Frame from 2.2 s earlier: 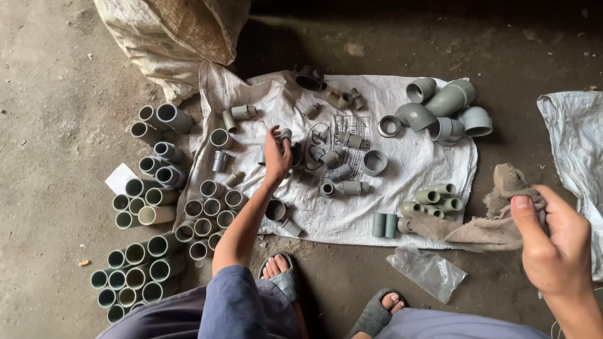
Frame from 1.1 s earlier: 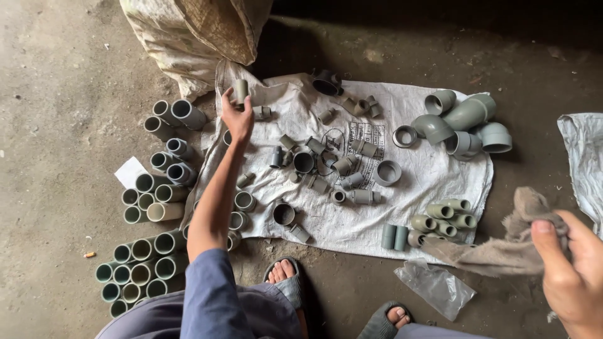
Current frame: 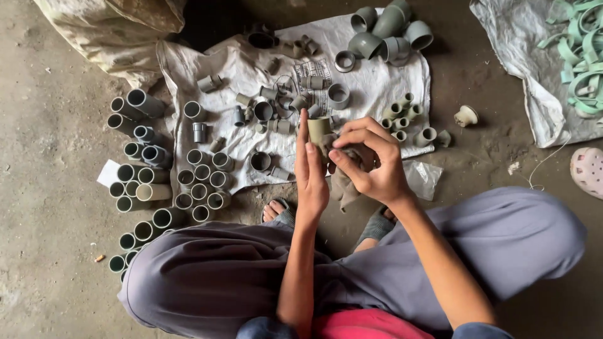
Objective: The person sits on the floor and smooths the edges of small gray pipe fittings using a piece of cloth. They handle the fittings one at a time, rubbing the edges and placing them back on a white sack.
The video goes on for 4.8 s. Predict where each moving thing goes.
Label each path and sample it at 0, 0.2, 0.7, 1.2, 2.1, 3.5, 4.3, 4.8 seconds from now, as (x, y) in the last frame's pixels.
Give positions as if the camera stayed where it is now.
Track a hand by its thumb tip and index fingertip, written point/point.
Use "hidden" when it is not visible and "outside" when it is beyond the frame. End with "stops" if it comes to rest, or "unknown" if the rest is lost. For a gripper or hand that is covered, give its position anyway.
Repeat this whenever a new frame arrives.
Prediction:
olive-gray straight pipe coupling: (320, 135) (338, 134) (344, 145) (319, 130) (330, 136) (322, 141) (336, 143) (326, 141)
brown-gray cloth rag: (347, 168) (363, 151) (369, 148) (347, 140) (354, 143) (341, 162) (356, 153) (348, 158)
left hand: (319, 145)/(306, 109) (336, 145)/(322, 114) (339, 154)/(333, 125) (320, 145)/(315, 112) (331, 150)/(327, 125) (313, 152)/(315, 138) (335, 154)/(334, 135) (326, 154)/(319, 136)
right hand: (331, 152)/(335, 142) (348, 138)/(353, 125) (356, 132)/(359, 128) (332, 128)/(337, 122) (341, 134)/(345, 131) (327, 154)/(332, 148) (346, 138)/(350, 135) (336, 150)/(340, 144)

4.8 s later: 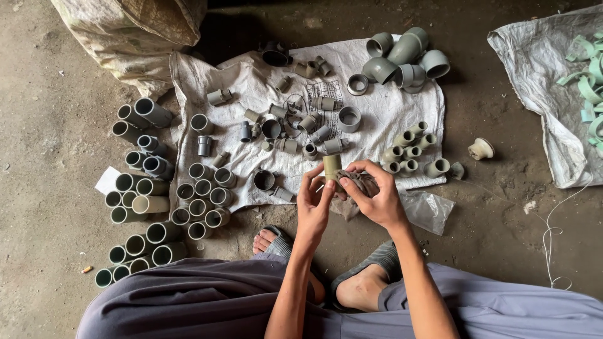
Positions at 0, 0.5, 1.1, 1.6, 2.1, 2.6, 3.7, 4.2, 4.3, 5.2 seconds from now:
olive-gray straight pipe coupling: (333, 170) (343, 176) (344, 174) (333, 172) (345, 175) (344, 175) (333, 172) (342, 175) (337, 175) (306, 183)
brown-gray cloth rag: (355, 188) (366, 180) (366, 181) (356, 191) (369, 184) (369, 188) (360, 193) (367, 187) (363, 185) (328, 200)
left hand: (331, 182)/(325, 161) (351, 188)/(339, 164) (349, 185)/(344, 161) (327, 180)/(335, 165) (345, 184)/(345, 162) (348, 189)/(343, 169) (335, 186)/(323, 162) (334, 185)/(335, 163) (333, 187)/(333, 166) (305, 193)/(307, 176)
right hand: (342, 178)/(347, 173) (356, 165)/(365, 158) (353, 169)/(359, 164) (341, 184)/(347, 179) (359, 170)/(364, 166) (356, 173)/(359, 167) (345, 183)/(348, 177) (360, 171)/(360, 166) (354, 169)/(355, 165) (313, 172)/(317, 162)

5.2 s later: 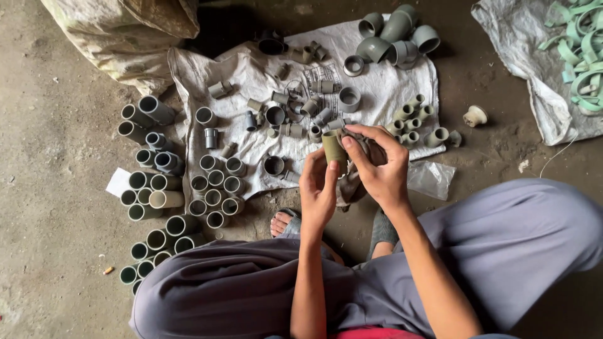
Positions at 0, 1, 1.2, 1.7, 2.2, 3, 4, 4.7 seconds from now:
olive-gray straight pipe coupling: (334, 152) (350, 149) (351, 150) (346, 148) (354, 148) (341, 147) (366, 153) (360, 147)
brown-gray cloth rag: (360, 162) (374, 157) (376, 157) (372, 165) (378, 162) (370, 170) (386, 160) (382, 163)
left hand: (334, 160)/(333, 146) (350, 155)/(356, 139) (349, 158)/(354, 142) (337, 156)/(339, 146) (356, 162)/(350, 146) (341, 159)/(340, 146) (369, 164)/(361, 145) (355, 155)/(353, 138)
right hand: (344, 137)/(346, 129) (364, 138)/(361, 134) (366, 136)/(364, 132) (362, 146)/(360, 140) (371, 144)/(368, 140) (353, 160)/(354, 154) (379, 143)/(378, 137) (375, 145)/(377, 141)

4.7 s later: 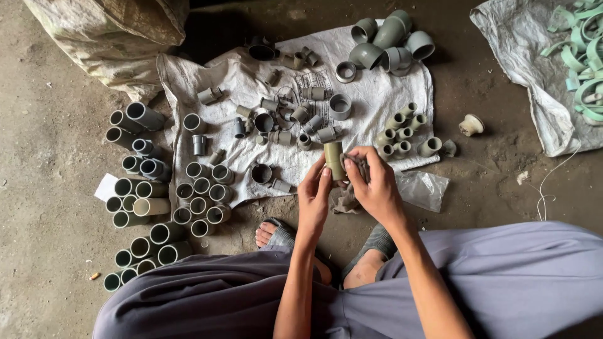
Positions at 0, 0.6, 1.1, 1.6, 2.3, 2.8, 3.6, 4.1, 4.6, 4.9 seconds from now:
olive-gray straight pipe coupling: (334, 161) (331, 166) (320, 166) (330, 166) (337, 166) (329, 167) (331, 168) (324, 164) (332, 168) (332, 169)
left hand: (328, 169)/(327, 151) (321, 177)/(321, 154) (313, 176)/(311, 152) (326, 179)/(323, 157) (330, 176)/(334, 154) (326, 176)/(345, 176) (329, 177)/(330, 165) (326, 175)/(321, 159) (338, 178)/(332, 161) (326, 179)/(330, 170)
right hand: (347, 160)/(350, 156) (337, 156)/(338, 154) (328, 171)/(331, 167) (340, 157)/(340, 154) (349, 152)/(349, 150) (338, 163)/(338, 160) (338, 165)/(340, 160) (335, 172)/(337, 168) (342, 159)/(344, 155) (341, 164)/(341, 159)

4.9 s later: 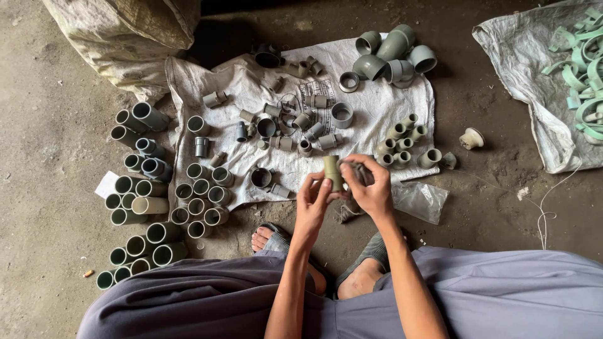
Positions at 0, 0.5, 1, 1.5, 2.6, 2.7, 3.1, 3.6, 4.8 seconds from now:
left hand: (327, 182)/(330, 174) (328, 181)/(321, 167) (337, 183)/(324, 164) (344, 185)/(333, 165) (345, 186)/(338, 171) (335, 180)/(335, 170) (339, 182)/(344, 174) (327, 181)/(331, 167) (339, 182)/(342, 169)
right hand: (341, 168)/(342, 163) (337, 182)/(339, 174) (337, 180)/(338, 175) (347, 164)/(349, 160) (347, 164)/(349, 160) (343, 166)/(346, 161) (352, 163)/(354, 159) (344, 170)/(345, 165) (350, 163)/(353, 159)

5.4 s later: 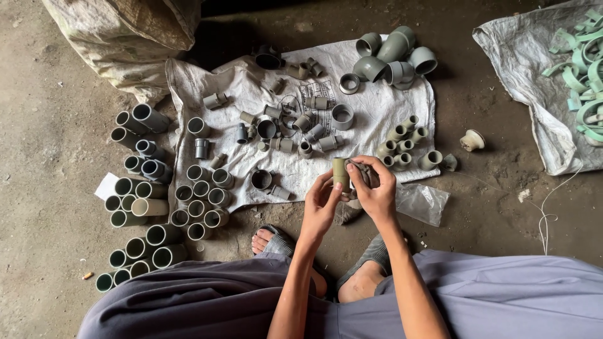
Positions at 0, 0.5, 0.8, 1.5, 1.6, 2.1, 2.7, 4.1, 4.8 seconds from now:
olive-gray straight pipe coupling: (341, 174) (340, 172) (337, 172) (344, 176) (334, 172) (342, 176) (333, 173) (311, 175) (313, 177)
brown-gray cloth rag: (360, 181) (359, 182) (357, 183) (362, 183) (356, 185) (361, 183) (351, 192) (345, 192) (341, 192)
left hand: (341, 183)/(339, 168) (337, 183)/(338, 169) (345, 184)/(336, 167) (349, 186)/(340, 168) (341, 183)/(328, 163) (347, 187)/(340, 171) (338, 186)/(337, 170) (314, 180)/(294, 161) (315, 181)/(298, 160)
right hand: (349, 165)/(353, 162) (346, 166)/(350, 158) (342, 171)/(343, 166) (350, 166)/(351, 162) (342, 173)/(343, 168) (348, 168)/(350, 162) (340, 179)/(343, 174) (329, 200)/(334, 180) (334, 187)/(337, 181)

